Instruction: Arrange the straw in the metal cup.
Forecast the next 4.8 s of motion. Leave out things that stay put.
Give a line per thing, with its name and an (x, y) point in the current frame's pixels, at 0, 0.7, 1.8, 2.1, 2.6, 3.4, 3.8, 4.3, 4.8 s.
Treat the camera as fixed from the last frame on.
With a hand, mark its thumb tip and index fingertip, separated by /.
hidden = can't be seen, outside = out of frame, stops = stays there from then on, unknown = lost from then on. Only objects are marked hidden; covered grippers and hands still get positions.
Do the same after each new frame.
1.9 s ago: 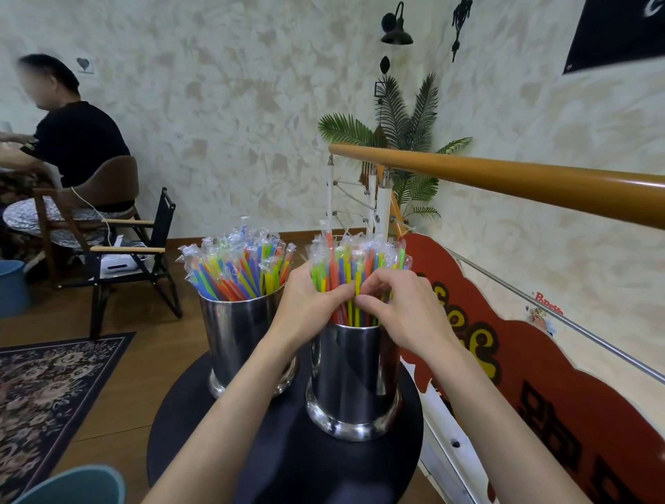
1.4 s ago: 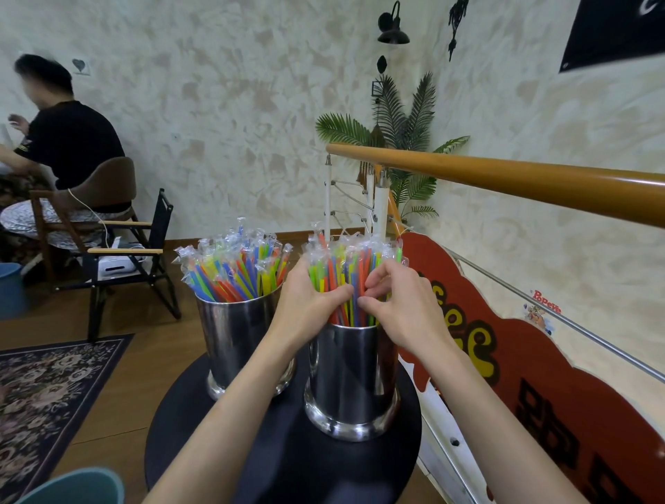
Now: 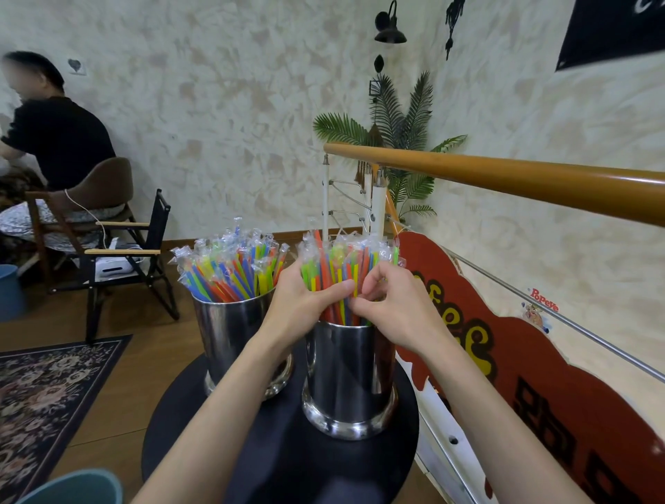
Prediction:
red and yellow wrapped straws: hidden (360, 257) (386, 241) (394, 211) (367, 262) (347, 277) hidden hidden hidden
left hand: (352, 282)/(345, 264) (362, 299)/(353, 275) (351, 289)/(344, 271) (352, 291)/(345, 274) (355, 299)/(352, 280) (355, 288)/(350, 270) (345, 306)/(352, 293) (360, 300)/(348, 290) (367, 300)/(363, 294)
right hand: (350, 300)/(364, 292) (355, 253)/(358, 252) (393, 235)/(382, 218) (376, 215)/(374, 228) (352, 296)/(374, 306) (352, 308)/(366, 329) (380, 290)/(404, 298) (380, 286)/(394, 285) (367, 288)/(383, 271)

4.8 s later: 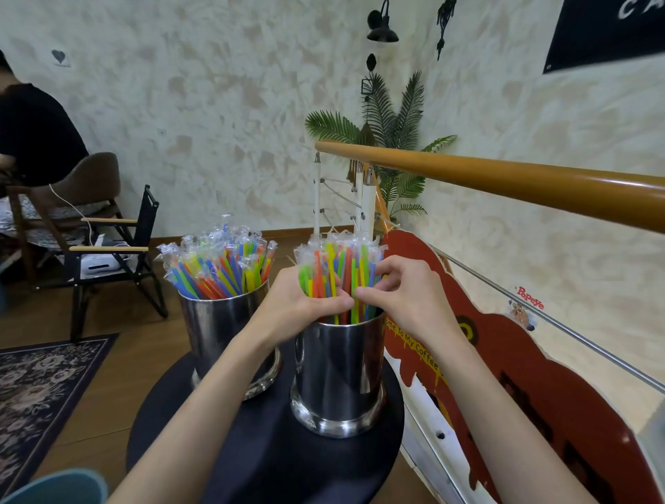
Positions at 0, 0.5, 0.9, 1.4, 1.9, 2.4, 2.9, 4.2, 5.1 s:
bundle of colourful wrapped straws: (340, 273) (341, 269) (343, 273) (343, 275) (342, 274) (341, 273) (340, 272) (334, 273) (313, 273)
green and yellow wrapped straws: hidden hidden hidden hidden hidden hidden hidden (356, 279) (346, 255)
left hand: (353, 297)/(349, 291) (359, 308)/(359, 280) (349, 302)/(347, 285) (343, 296)/(342, 286) (340, 294)/(339, 285) (338, 296)/(339, 284) (343, 293)/(341, 283) (340, 288)/(340, 269) (316, 283)/(313, 274)
right hand: (352, 286)/(369, 269) (339, 283)/(355, 279) (348, 297)/(356, 287) (360, 284)/(365, 281) (368, 276)/(373, 280) (354, 282)/(362, 278) (333, 293)/(356, 296) (356, 282)/(366, 274) (361, 267)/(338, 253)

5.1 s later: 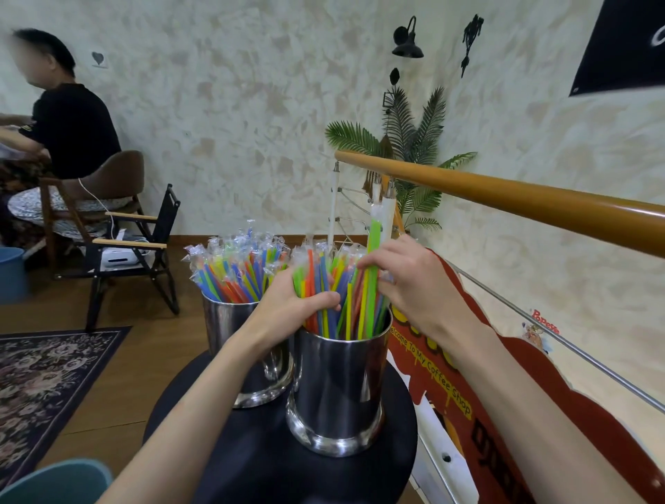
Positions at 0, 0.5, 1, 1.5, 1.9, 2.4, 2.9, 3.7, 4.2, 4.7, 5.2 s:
bundle of colourful wrapped straws: (337, 284) (342, 289) (331, 284) (344, 281) (350, 288) stops
green and yellow wrapped straws: (371, 268) (373, 236) (351, 269) (327, 280) (332, 283) stops
left hand: (340, 295)/(337, 285) (340, 297)/(337, 296) (340, 295)/(339, 283) (345, 286)/(338, 267) (349, 309)/(349, 288) (345, 308)/(344, 294) (356, 301)/(350, 281) stops
right hand: (384, 281)/(363, 266) (380, 232)/(375, 220) (335, 308)/(368, 322) (338, 326)/(350, 318) (377, 304)/(391, 291) (372, 300)/(378, 295) (365, 300)/(370, 286) (361, 301)/(372, 297) (353, 308)/(372, 298) (359, 304)/(375, 302) (358, 303)/(376, 291)

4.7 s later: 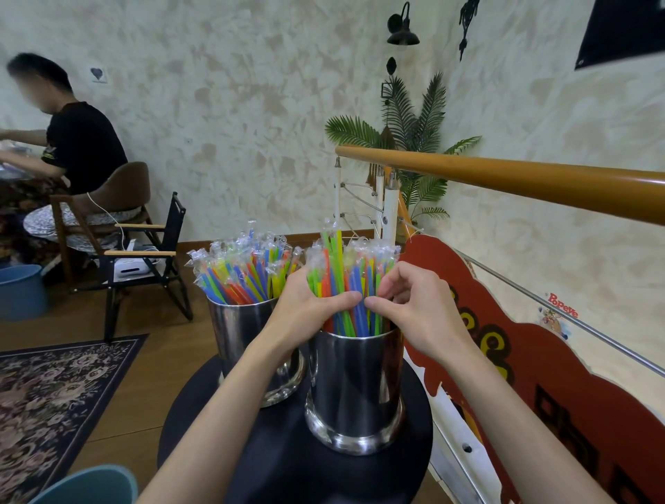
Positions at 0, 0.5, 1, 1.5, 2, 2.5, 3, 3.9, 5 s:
blue and green wrapped straws: hidden hidden hidden hidden (382, 289) (385, 241) (401, 217) (336, 270) (337, 271)
right hand: (364, 298)/(380, 295) (362, 297)/(380, 284) (356, 310)/(378, 294) (369, 298)/(363, 301) (405, 290)/(366, 279) (395, 220)/(377, 205) (375, 246)/(386, 283) (343, 332)/(364, 333) (359, 286)/(364, 284)

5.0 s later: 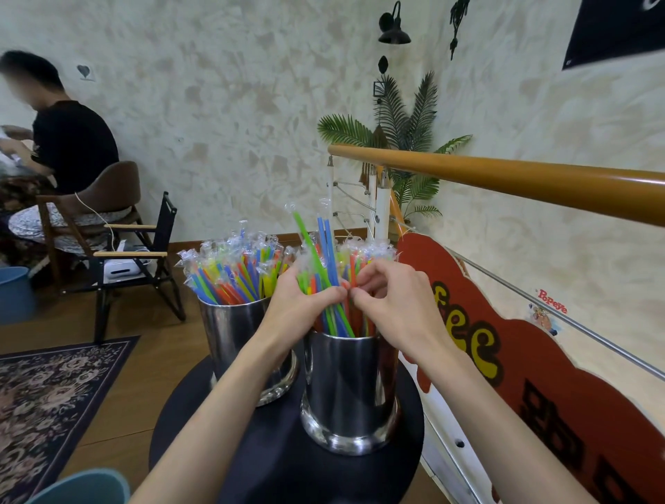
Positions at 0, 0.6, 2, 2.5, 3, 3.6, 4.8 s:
orange-red wrapped straws: (353, 283) (359, 283) (362, 272) (371, 234) (389, 198) (335, 274) hidden
left hand: (348, 289)/(340, 266) (355, 302)/(355, 278) (355, 299)/(351, 273) (350, 302)/(347, 279) (351, 299)/(340, 262) (356, 290)/(340, 260) (369, 306)/(311, 225)
right hand: (350, 285)/(355, 283) (359, 281)/(347, 278) (368, 265)/(348, 258) (375, 230)/(361, 214) (372, 230)/(367, 221) (343, 327)/(359, 331) (345, 279)/(342, 259)

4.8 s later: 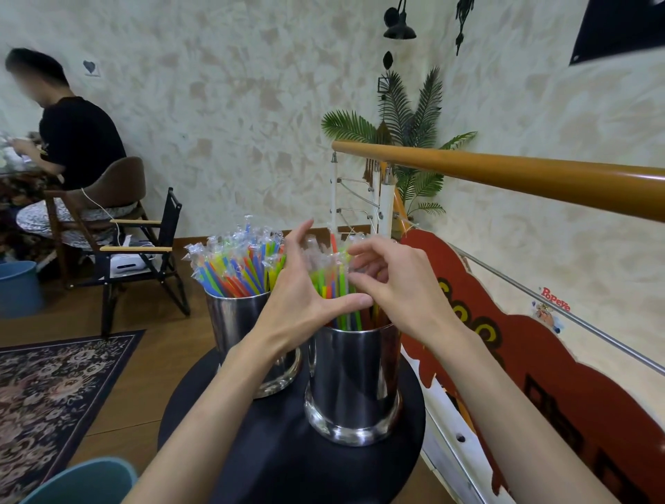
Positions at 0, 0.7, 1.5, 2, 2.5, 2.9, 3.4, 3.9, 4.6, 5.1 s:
bundle of colourful wrapped straws: (345, 281) (354, 280) (358, 280) (363, 282) (364, 273) (364, 275) (359, 275) (358, 266) stops
left hand: (373, 299)/(316, 220) (358, 305)/(320, 211) (358, 321)/(321, 223) (352, 288)/(335, 232) (392, 303)/(363, 286) (361, 295)/(354, 286) (354, 296)/(346, 296) (381, 296)/(369, 293) (371, 301)/(370, 303) (372, 296)/(364, 297)
right hand: (349, 273)/(346, 253) (364, 326)/(396, 235) (370, 322)/(405, 239) (380, 303)/(405, 233) (382, 295)/(386, 269) (378, 292)/(384, 264) (382, 290)/(413, 272) (385, 285)/(396, 279) (365, 299)/(383, 295) (369, 286)/(379, 282)

